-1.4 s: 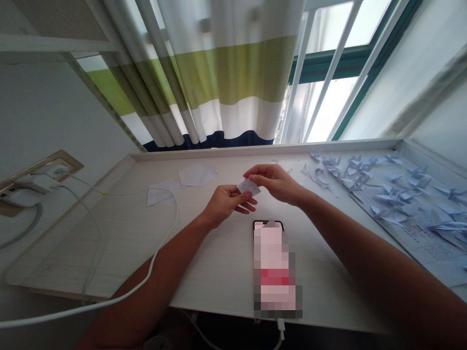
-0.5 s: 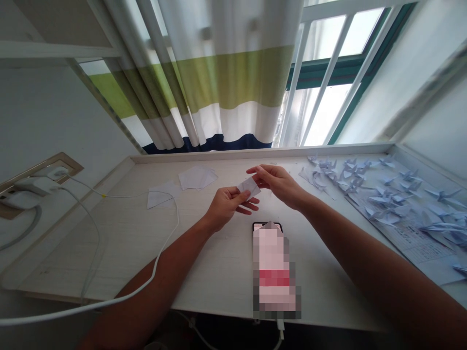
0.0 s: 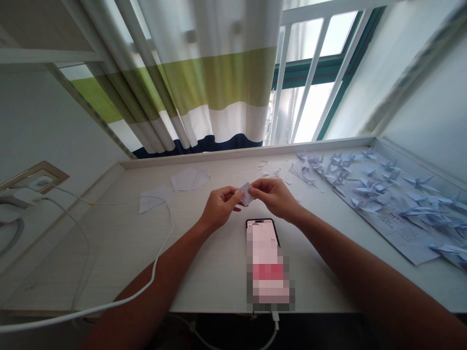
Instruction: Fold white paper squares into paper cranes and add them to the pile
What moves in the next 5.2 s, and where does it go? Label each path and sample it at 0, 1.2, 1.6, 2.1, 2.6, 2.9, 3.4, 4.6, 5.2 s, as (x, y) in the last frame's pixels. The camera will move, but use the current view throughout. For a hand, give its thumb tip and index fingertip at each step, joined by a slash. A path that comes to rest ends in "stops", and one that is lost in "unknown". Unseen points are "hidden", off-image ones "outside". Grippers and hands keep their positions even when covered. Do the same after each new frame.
left hand: (246, 190)/(247, 192) (240, 185)/(231, 182) (241, 187)/(234, 184) (241, 187)/(233, 184) (250, 195)/(248, 194) (250, 194)/(247, 198) (252, 198)/(248, 202) (252, 195)/(255, 198) (247, 189)/(250, 193)
right hand: (246, 190)/(245, 193) (237, 201)/(240, 183) (238, 199)/(240, 185) (241, 194)/(242, 186) (244, 189)/(250, 182) (245, 190)/(249, 184) (247, 190)/(247, 188) (253, 185)/(252, 181) (247, 193)/(244, 186)

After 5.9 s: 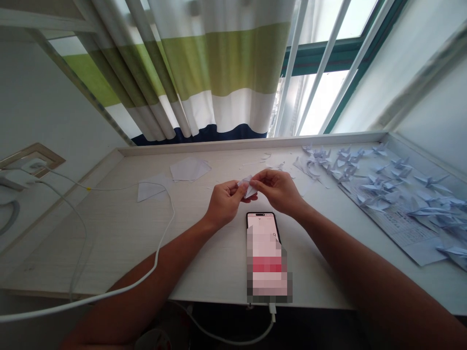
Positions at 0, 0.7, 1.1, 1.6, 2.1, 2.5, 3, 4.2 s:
left hand: (252, 182)/(253, 189) (257, 185)/(255, 185) (257, 186)/(255, 185) (256, 187)/(254, 184) (262, 194)/(259, 193) (262, 196)/(259, 196) (262, 193)/(256, 201) (250, 182)/(248, 183)
right hand: (248, 181)/(251, 183) (255, 174)/(254, 177) (254, 179)/(251, 185) (251, 180)/(250, 186) (253, 182)/(252, 186) (250, 191)/(249, 191) (259, 172)/(255, 186) (250, 180)/(248, 191)

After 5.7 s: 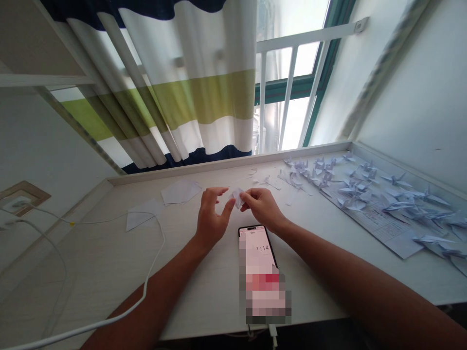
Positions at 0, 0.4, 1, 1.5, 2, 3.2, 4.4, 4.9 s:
left hand: (235, 200)/(230, 189) (232, 200)/(235, 195) (235, 196)/(238, 201) (236, 198)/(238, 201) (239, 200)/(237, 200) (240, 201)/(239, 203) (236, 198)/(232, 195) (232, 195)/(232, 200)
right hand: (237, 191)/(240, 204) (241, 186)/(242, 197) (240, 197)/(237, 200) (239, 198)/(237, 199) (239, 196)/(236, 195) (236, 197)/(237, 195) (233, 201)/(231, 197) (232, 201)/(228, 199)

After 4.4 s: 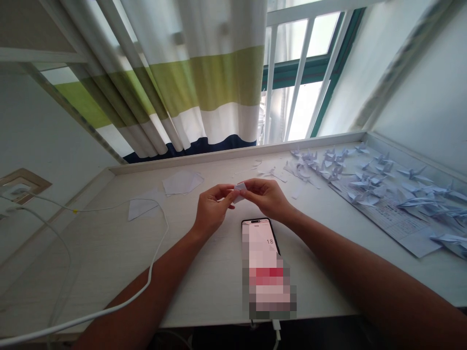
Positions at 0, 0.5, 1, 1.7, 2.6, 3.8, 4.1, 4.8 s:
left hand: (240, 190)/(236, 187) (236, 186)/(236, 191) (240, 190)/(237, 192) (236, 184)/(237, 191) (235, 184)/(234, 190) (241, 188)/(240, 201) (242, 189)/(241, 198) (244, 190)/(244, 198)
right hand: (238, 193)/(236, 189) (237, 193)/(232, 191) (237, 192)/(235, 191) (237, 191)/(235, 190) (237, 189)/(235, 188) (243, 196)/(240, 198) (238, 192)/(240, 191) (239, 188)/(246, 183)

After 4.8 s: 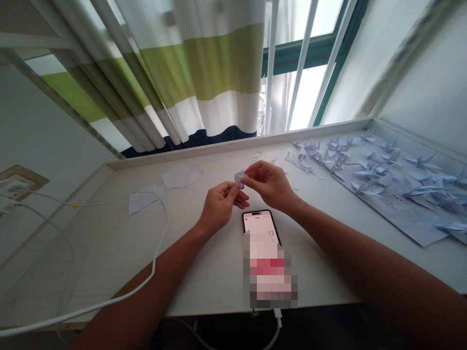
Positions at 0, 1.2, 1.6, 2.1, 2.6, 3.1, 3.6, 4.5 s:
left hand: (245, 182)/(244, 190) (248, 186)/(247, 193) (247, 184)/(245, 191) (240, 180)/(239, 186) (234, 178)/(235, 182) (239, 183)/(238, 181) stops
right hand: (238, 180)/(246, 175) (243, 176)/(246, 173) (245, 176)/(242, 183) (241, 179)/(241, 187) stops

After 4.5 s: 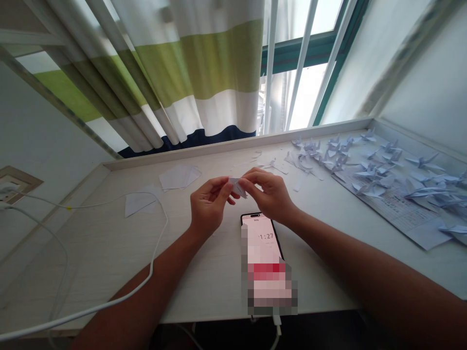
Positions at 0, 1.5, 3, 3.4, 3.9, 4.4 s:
folded white origami paper: (237, 187) (237, 189) (241, 177) (242, 179) (238, 175) (237, 177)
left hand: (234, 184)/(233, 181) (236, 181)/(237, 189) (244, 188)/(248, 194) (239, 188)/(247, 196) (242, 185)/(234, 190) (240, 184)/(239, 185)
right hand: (237, 182)/(237, 189) (231, 182)/(239, 188) (245, 170)/(245, 177) (246, 172)/(244, 179) (244, 172)/(243, 173) (240, 179)/(241, 172)

